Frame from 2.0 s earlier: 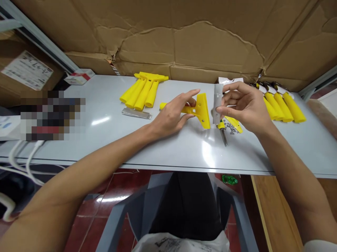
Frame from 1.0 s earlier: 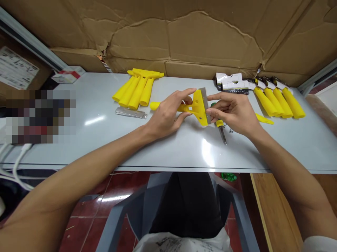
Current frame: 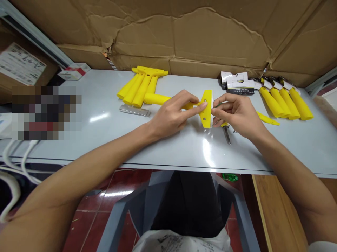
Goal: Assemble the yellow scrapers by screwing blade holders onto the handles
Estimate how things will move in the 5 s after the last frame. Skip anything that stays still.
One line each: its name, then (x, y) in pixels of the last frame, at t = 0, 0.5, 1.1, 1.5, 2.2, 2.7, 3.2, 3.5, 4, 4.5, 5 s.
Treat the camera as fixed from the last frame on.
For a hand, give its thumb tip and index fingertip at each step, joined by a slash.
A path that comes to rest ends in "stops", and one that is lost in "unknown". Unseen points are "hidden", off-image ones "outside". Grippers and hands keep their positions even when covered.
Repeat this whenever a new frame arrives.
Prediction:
yellow scraper handle with blade holder: (182, 104) (177, 110) (185, 115) (185, 115) (185, 114) (183, 110) (182, 107) (182, 106) (183, 109) (184, 111) (185, 114)
metal scraper blade: (212, 109) (209, 109) (207, 111) (207, 111) (206, 110) (204, 102) (204, 99) (203, 98) (205, 102) (205, 105) (206, 111)
left hand: (190, 111)/(209, 108) (194, 111)/(198, 109) (205, 116)/(197, 117) (206, 116)/(195, 120) (206, 115)/(193, 119) (208, 109)/(197, 112) (207, 108)/(196, 111) (206, 106)/(196, 111) (206, 108)/(196, 114) (206, 111)/(194, 117) (207, 117)/(196, 105)
right hand: (205, 114)/(213, 108) (209, 110)/(206, 109) (203, 113)/(204, 112) (202, 114)/(207, 114) (203, 112)/(207, 113) (198, 124)/(202, 115) (196, 120)/(202, 118) (198, 119)/(202, 115) (204, 110)/(203, 105) (202, 113)/(208, 115) (211, 102)/(212, 102)

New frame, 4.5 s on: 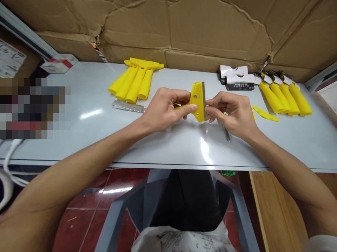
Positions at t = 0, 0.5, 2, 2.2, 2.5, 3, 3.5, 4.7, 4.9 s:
yellow scraper handle with blade holder: (181, 107) (183, 111) (174, 111) stops
metal scraper blade: (204, 101) (205, 106) (208, 111) (207, 122) stops
green and yellow screwdriver: (223, 121) (223, 121) (223, 121) (223, 121) (225, 113) (239, 94) (230, 96) (216, 98) (223, 103)
left hand: (205, 107)/(192, 113) (206, 114)/(194, 100) (199, 115)/(193, 114) (198, 124)/(195, 122) (201, 127)/(193, 126) stops
right hand: (201, 109)/(207, 111) (210, 97)/(211, 98) (218, 103)/(207, 101) (219, 101)/(219, 92) (217, 106)/(215, 93) (222, 81)/(249, 72) (215, 89)/(239, 66) (237, 82)/(243, 61) (243, 82)/(241, 53)

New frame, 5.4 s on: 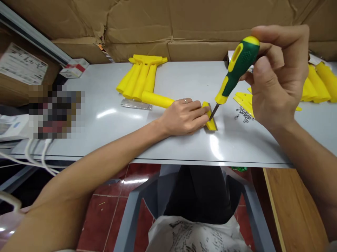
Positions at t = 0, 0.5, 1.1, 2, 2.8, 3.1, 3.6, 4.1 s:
yellow scraper handle with blade holder: (179, 106) (179, 106) (185, 108) stops
metal scraper blade: (214, 118) (214, 116) (217, 112) stops
green and yellow screwdriver: (233, 78) (232, 78) (233, 79) (227, 83) (236, 75) (231, 78) (230, 78) (228, 79)
left hand: (208, 119)/(200, 121) (209, 118)/(202, 118) (203, 114)/(212, 113) (204, 114)/(208, 115) stops
right hand: (253, 66)/(255, 34) (237, 86)/(264, 30) (227, 85)/(252, 42) (223, 100)/(239, 28) (230, 84)/(250, 26) (223, 90)/(243, 32) (228, 86)/(246, 29) (225, 89)/(240, 33)

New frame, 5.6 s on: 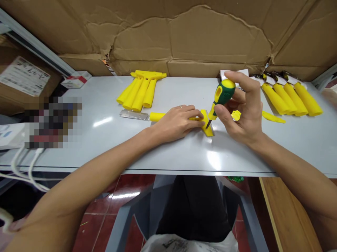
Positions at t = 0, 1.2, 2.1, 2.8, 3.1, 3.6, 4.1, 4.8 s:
green and yellow screwdriver: (218, 102) (224, 99) (223, 100) (223, 103) (224, 100) (240, 90) (229, 95) (222, 99)
right hand: (212, 112)/(223, 77) (228, 102)/(232, 71) (228, 106)/(228, 72) (210, 115)/(222, 79) (208, 114)/(225, 74) (231, 100)/(261, 53) (229, 103)/(241, 53) (222, 109)/(229, 64)

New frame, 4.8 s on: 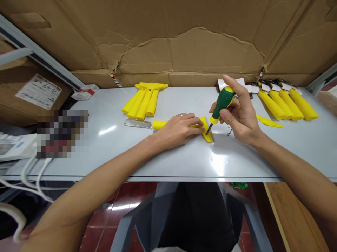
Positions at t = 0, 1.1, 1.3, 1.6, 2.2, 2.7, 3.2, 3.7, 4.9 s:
green and yellow screwdriver: (219, 109) (217, 110) (214, 108) (217, 109) (241, 91) (218, 108) (218, 109) (217, 110) (221, 106)
right hand: (219, 117)/(223, 78) (222, 115)/(217, 92) (221, 111)/(219, 91) (220, 113)/(223, 87) (246, 105)/(261, 76) (224, 117)/(228, 88) (225, 118)/(230, 87) (217, 121)/(227, 91) (228, 111)/(234, 83)

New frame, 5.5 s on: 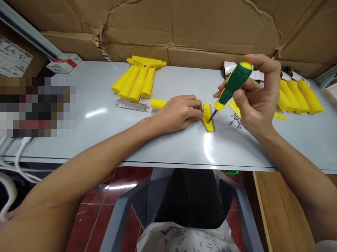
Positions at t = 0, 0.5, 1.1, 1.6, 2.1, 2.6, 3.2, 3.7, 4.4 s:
yellow scraper handle with blade holder: (182, 110) (182, 110) (181, 112) (182, 110) (182, 112) (183, 112) (176, 104) (175, 106) (176, 108)
metal scraper blade: (212, 118) (212, 118) (212, 118) (212, 118) (212, 117) (213, 115) (214, 109) (214, 104) (207, 103)
green and yellow screwdriver: (229, 90) (228, 91) (221, 94) (224, 91) (226, 90) (237, 86) (221, 113) (223, 116) (223, 116)
left hand: (201, 115)/(200, 119) (201, 116)/(201, 119) (200, 115)/(200, 119) (197, 115)/(200, 118) (198, 115)/(200, 120) (195, 113)/(205, 116) (192, 104)/(205, 97) (201, 109)/(198, 107) (197, 104)/(197, 97)
right hand: (235, 98)/(247, 63) (237, 97)/(239, 67) (223, 96)/(227, 65) (216, 103)/(239, 63) (220, 98)/(233, 60) (232, 81)/(253, 52) (215, 104)/(216, 94) (226, 105)/(230, 106) (234, 120)/(234, 122)

